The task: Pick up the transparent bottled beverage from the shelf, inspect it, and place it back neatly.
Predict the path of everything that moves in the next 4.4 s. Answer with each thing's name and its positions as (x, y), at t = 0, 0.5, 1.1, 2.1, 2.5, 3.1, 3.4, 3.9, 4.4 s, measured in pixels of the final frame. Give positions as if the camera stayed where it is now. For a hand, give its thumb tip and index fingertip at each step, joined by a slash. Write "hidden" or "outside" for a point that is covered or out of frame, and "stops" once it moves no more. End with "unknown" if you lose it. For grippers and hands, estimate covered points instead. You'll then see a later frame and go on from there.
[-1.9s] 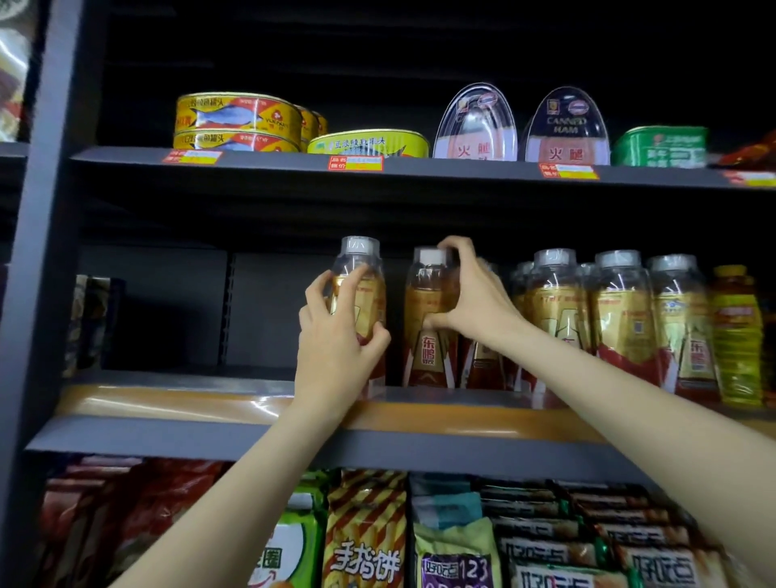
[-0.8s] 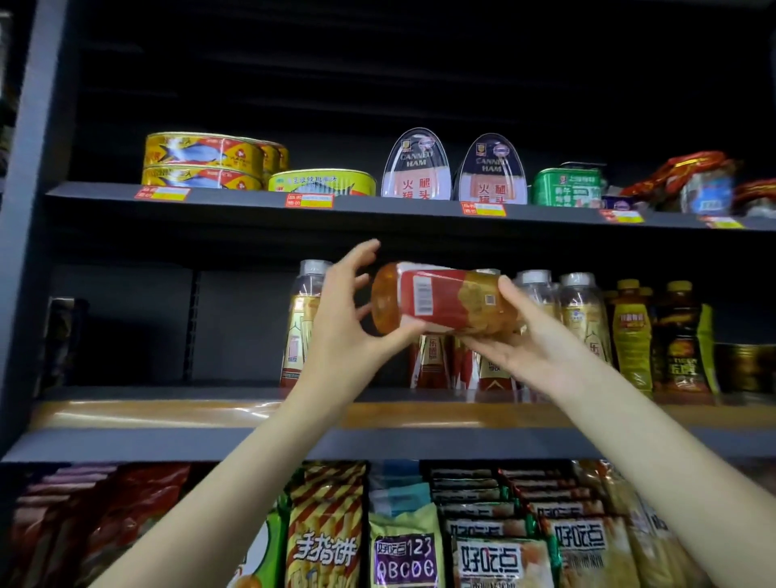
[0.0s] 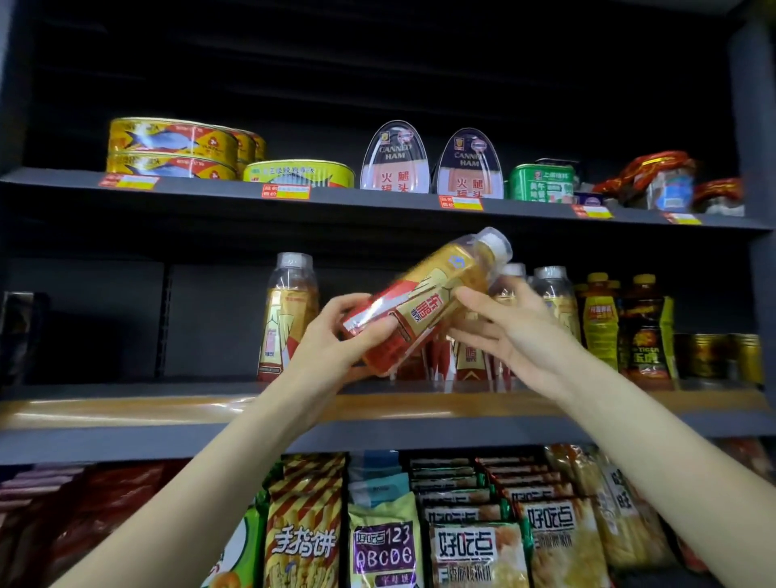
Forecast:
clear bottle with gold and red label: (424, 301) (433, 308) (441, 289) (433, 297) (400, 326) (305, 327) (309, 329) (352, 330) (352, 330)
clear bottle with gold and red label: (289, 318) (289, 318) (289, 318) (294, 324) (293, 325) (267, 325) (267, 326) (326, 327) (368, 326)
left hand: (399, 317)/(377, 296) (404, 369)/(384, 313) (367, 351)/(362, 313) (301, 338)/(291, 275) (297, 357)/(262, 277) (275, 356)/(235, 280) (276, 356)/(239, 282) (334, 356)/(292, 281) (386, 352)/(346, 277)
right hand: (453, 295)/(466, 270) (434, 312)/(447, 259) (438, 309)/(444, 228) (411, 290)/(476, 205) (377, 325)/(401, 243) (290, 336)/(314, 263) (297, 338)/(327, 268) (376, 329)/(371, 278) (425, 352)/(441, 303)

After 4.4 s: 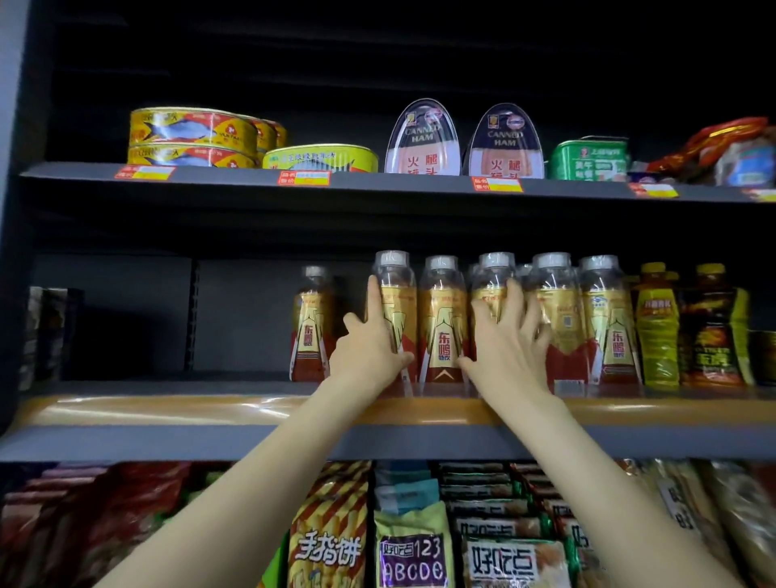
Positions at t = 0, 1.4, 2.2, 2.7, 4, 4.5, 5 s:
clear bottle with gold and red label: (312, 325) (308, 327) (255, 327) (254, 325) (345, 323) (339, 324) (336, 324)
clear bottle with gold and red label: hidden (329, 321) (313, 324) (325, 325) hidden hidden hidden
left hand: (413, 350)/(371, 270) (320, 337)/(281, 284) (268, 342)/(250, 281) (266, 340)/(253, 285) (366, 337)/(317, 279) (358, 338)/(309, 275) (357, 338)/(308, 277)
right hand: (456, 351)/(473, 297) (362, 325)/(351, 272) (305, 317)/(333, 271) (304, 314)/(349, 262) (393, 327)/(400, 270) (378, 286)/(385, 249) (369, 306)/(385, 245)

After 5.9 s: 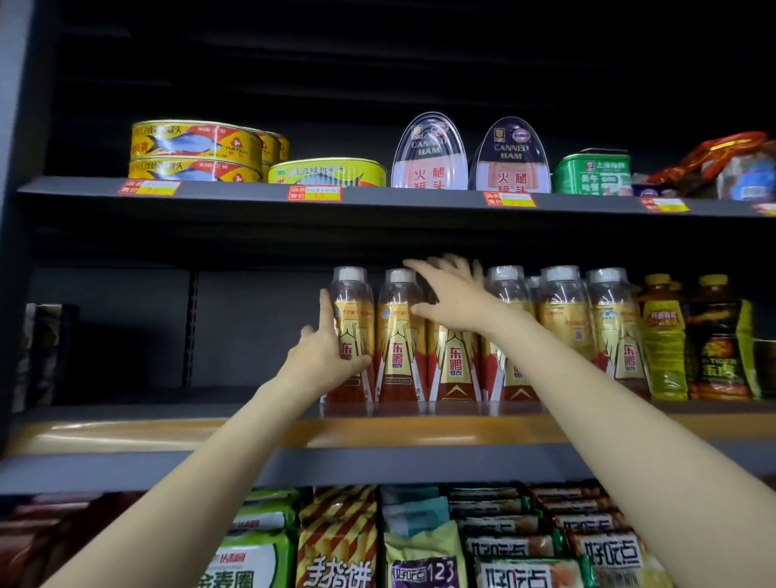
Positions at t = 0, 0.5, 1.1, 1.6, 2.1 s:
left hand: (372, 355)/(323, 284) (460, 358)/(446, 329) (498, 377)/(491, 339) (537, 395)/(523, 360) (539, 395)/(528, 362)
right hand: (408, 305)/(404, 254) (500, 367)/(509, 296) (549, 373)/(592, 319) (548, 373)/(594, 326) (564, 379)/(603, 346)

